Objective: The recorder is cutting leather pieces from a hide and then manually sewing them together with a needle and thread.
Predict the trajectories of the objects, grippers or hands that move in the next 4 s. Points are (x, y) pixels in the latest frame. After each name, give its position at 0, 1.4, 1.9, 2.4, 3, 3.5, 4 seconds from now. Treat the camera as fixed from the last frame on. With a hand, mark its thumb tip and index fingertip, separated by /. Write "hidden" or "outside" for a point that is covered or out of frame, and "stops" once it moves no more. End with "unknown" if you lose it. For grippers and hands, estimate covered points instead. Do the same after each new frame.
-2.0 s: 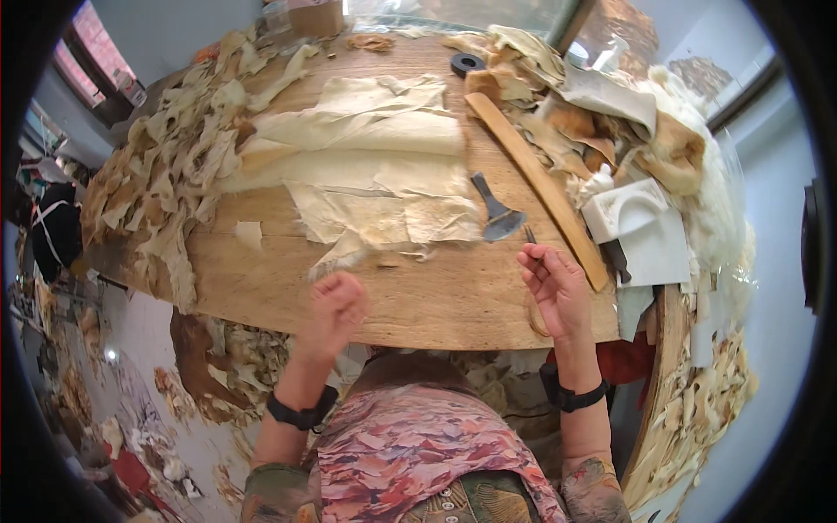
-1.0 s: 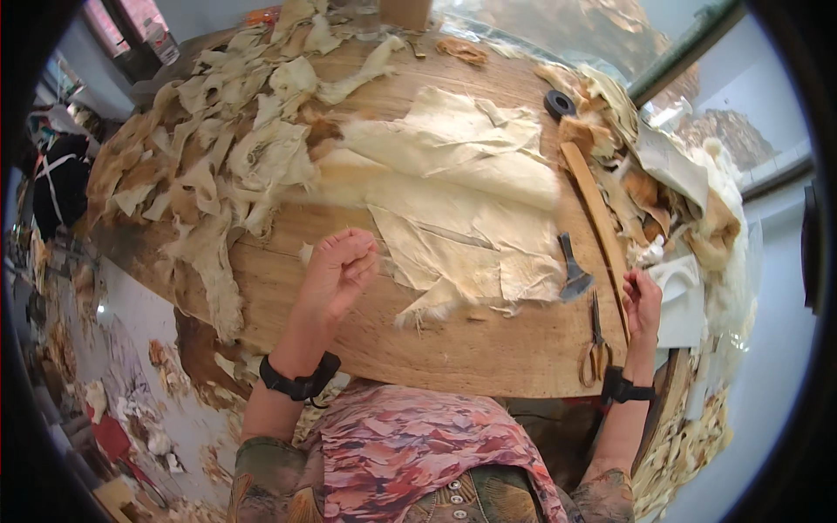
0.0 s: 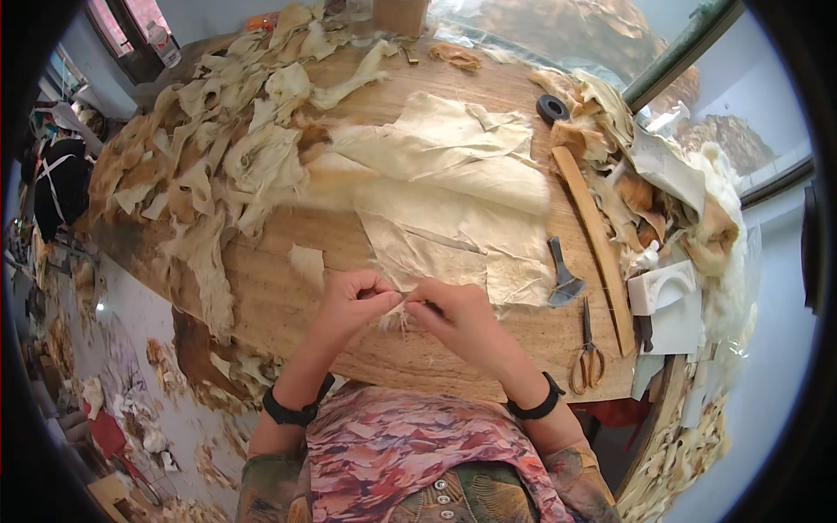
sewing needle with pale thread: (404, 299) (426, 300) (442, 301) stops
left hand: (393, 296)/(392, 299) (412, 297)/(413, 295) (428, 313)/(426, 294) (440, 319)/(442, 293) (429, 294)/(425, 301) (439, 307)/(440, 301) (438, 310)/(441, 305)
right hand: (411, 313)/(411, 288) (446, 313)/(442, 313) (474, 359)/(465, 353) (445, 306)/(436, 308) (443, 316)/(449, 304) (449, 305)/(459, 297) (445, 305)/(455, 297)

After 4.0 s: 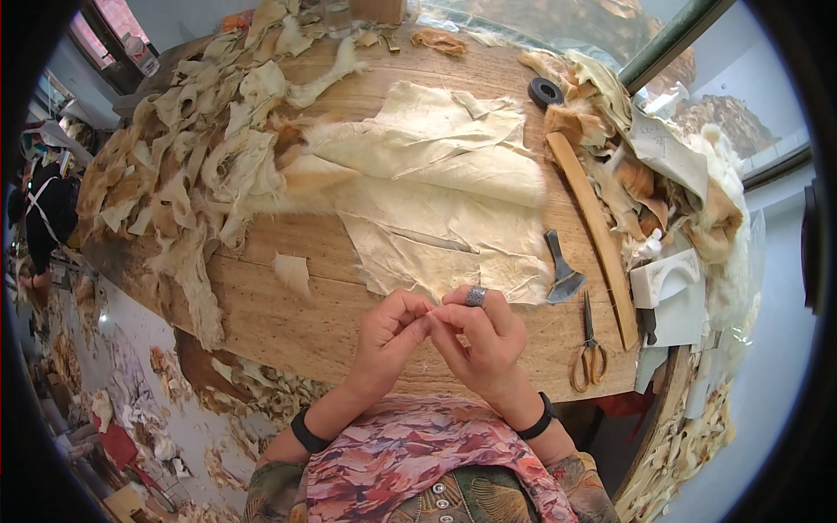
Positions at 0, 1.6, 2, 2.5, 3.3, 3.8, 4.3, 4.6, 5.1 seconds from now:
sewing needle with pale thread: (429, 312) (426, 305) (426, 304) (423, 304) (506, 312) (512, 314) (594, 344) (568, 278) (544, 195)
left hand: (428, 320)/(430, 314) (426, 315)/(428, 309) (425, 314)/(429, 308) (426, 315)/(433, 307) (262, 231)/(265, 234) (239, 192)/(248, 184) (221, 153)/(226, 143) (252, 144)/(253, 146) (145, 176)/(147, 170)

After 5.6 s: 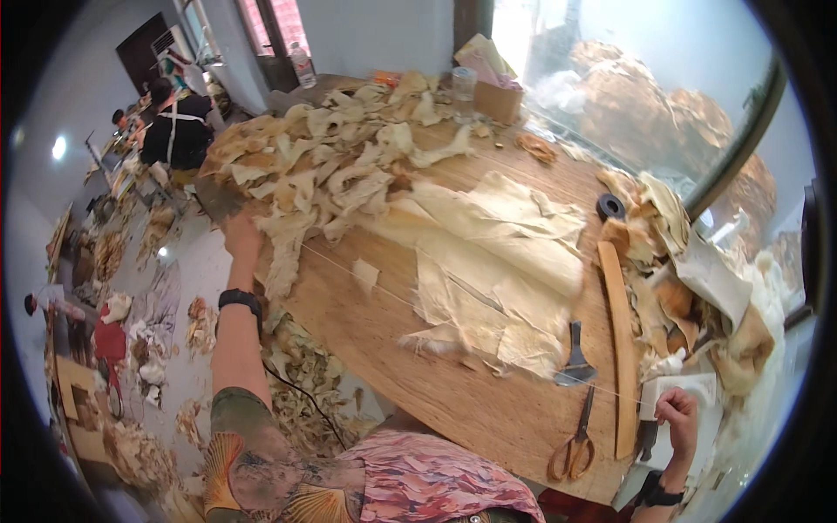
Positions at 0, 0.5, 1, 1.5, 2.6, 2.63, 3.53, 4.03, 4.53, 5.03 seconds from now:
sewing needle with pale thread: (458, 337) (543, 393) (551, 429) (516, 395) (442, 387) (441, 386) (458, 341) (462, 337) stops
left hand: (250, 223)/(248, 219) (541, 407)/(548, 394) (521, 429)/(525, 426) (497, 390)/(505, 385) (275, 250)/(275, 246) (278, 246)/(277, 240) (455, 334)/(457, 331) stops
right hand: (657, 405)/(656, 408) (547, 399)/(545, 399) (559, 439)/(555, 428) (526, 429)/(524, 398) (676, 513)/(677, 509) (684, 511)/(685, 507) (458, 348)/(463, 353) (465, 344)/(472, 343) (475, 337)/(477, 335) (474, 333)/(477, 335)

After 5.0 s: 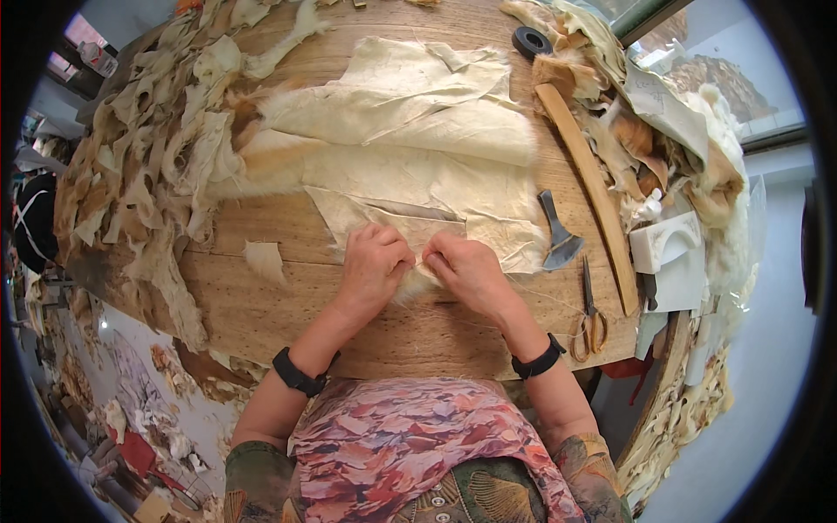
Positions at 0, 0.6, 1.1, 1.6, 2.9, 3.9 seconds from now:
sewing needle with pale thread: (420, 259) (413, 264) (412, 265) (404, 265) (463, 288) (437, 272)
left hand: (408, 265)/(408, 262) (404, 264)/(406, 260) (404, 264)/(402, 259) (404, 261)/(403, 257) (401, 298)/(406, 274) (440, 293)/(443, 274)
right hand: (428, 257)/(433, 255) (417, 270)/(419, 240) (423, 270)/(411, 231) (413, 269)/(412, 263) (487, 284)/(489, 282) (459, 258)/(453, 251)

